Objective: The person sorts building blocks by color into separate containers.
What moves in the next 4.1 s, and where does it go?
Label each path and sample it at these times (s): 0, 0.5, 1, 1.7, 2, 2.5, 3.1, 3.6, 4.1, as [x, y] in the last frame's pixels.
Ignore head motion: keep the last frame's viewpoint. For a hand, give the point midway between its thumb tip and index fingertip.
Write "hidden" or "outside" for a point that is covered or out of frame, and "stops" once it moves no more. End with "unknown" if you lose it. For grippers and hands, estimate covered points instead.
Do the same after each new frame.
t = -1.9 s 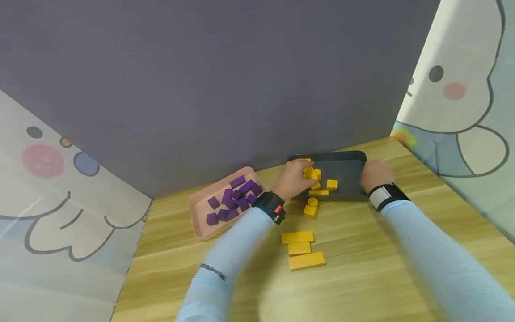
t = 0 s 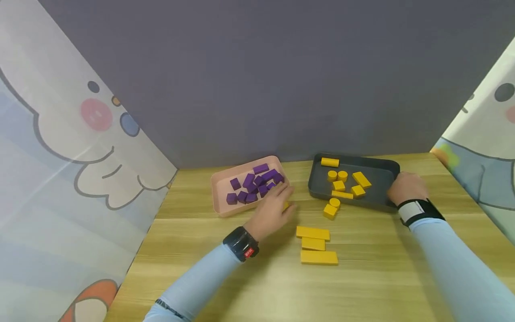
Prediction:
yellow cube: [286, 207] [285, 210] [289, 208] [294, 205] [321, 186] [352, 175] [351, 178] [353, 183] [353, 183]
left hand: [297, 198] [288, 212] [287, 212] [298, 208] [327, 187] [357, 176] [353, 178] [347, 174] [312, 176]

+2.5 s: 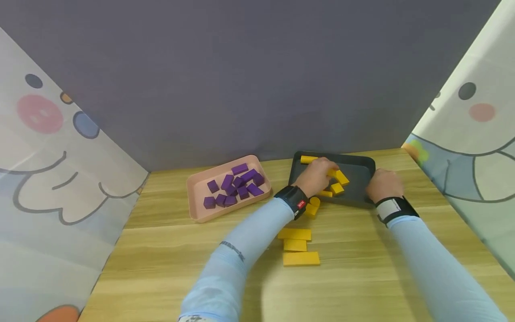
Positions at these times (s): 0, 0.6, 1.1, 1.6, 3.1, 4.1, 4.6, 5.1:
long yellow plank: [301, 259] [301, 259] [301, 259] [301, 259] [295, 261] [296, 263] [354, 168] [362, 185]
left hand: [337, 175] [333, 177] [328, 173] [293, 176] [289, 182] stops
right hand: [384, 186] [382, 187] [382, 187] [383, 188] [286, 282] [299, 270] [357, 174] [364, 179]

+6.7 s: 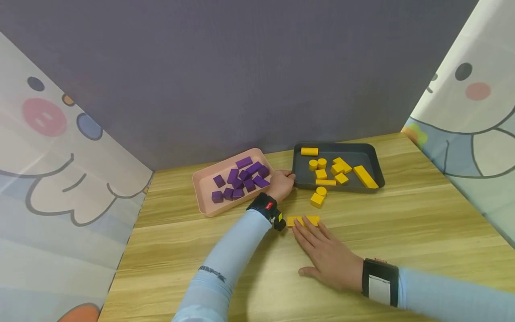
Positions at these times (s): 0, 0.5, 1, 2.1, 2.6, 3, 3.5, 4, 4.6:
medium yellow plank: [306, 234] [307, 236] [305, 247] [344, 145] [357, 145] [358, 150] [357, 154] stops
right hand: [295, 256] [298, 264] [307, 261] [345, 149] [361, 146] [363, 150] [365, 152] [359, 150] [297, 209]

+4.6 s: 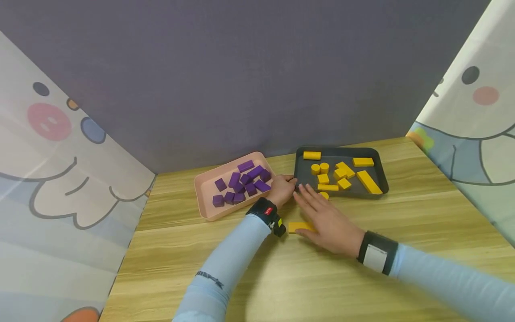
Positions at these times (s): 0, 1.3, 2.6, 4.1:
long yellow plank: [302, 227] [301, 237] [338, 153] [337, 160]
right hand: [297, 215] [304, 245] [342, 154] [328, 161]

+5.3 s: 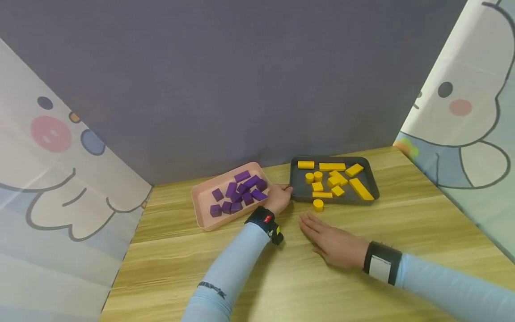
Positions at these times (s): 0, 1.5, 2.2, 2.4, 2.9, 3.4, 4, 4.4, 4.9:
short yellow cylinder: [318, 205] [318, 205] [318, 205] [318, 205] [318, 205] hidden hidden hidden [319, 225]
right hand: [306, 241] [300, 183] [298, 177] [298, 175] [302, 179] [315, 210] [317, 218] [319, 221] [322, 232]

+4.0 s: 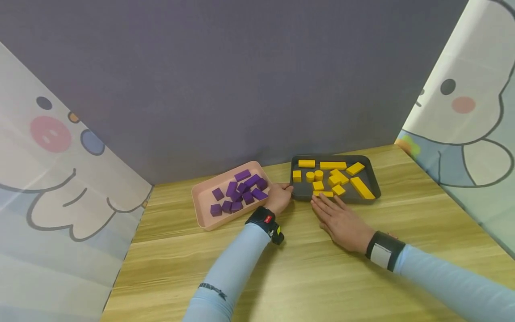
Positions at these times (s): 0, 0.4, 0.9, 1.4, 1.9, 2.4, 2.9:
short yellow cylinder: hidden hidden [319, 225] [310, 212] [301, 180] stops
right hand: [317, 218] [320, 220] [323, 231] [311, 217] [303, 182] stops

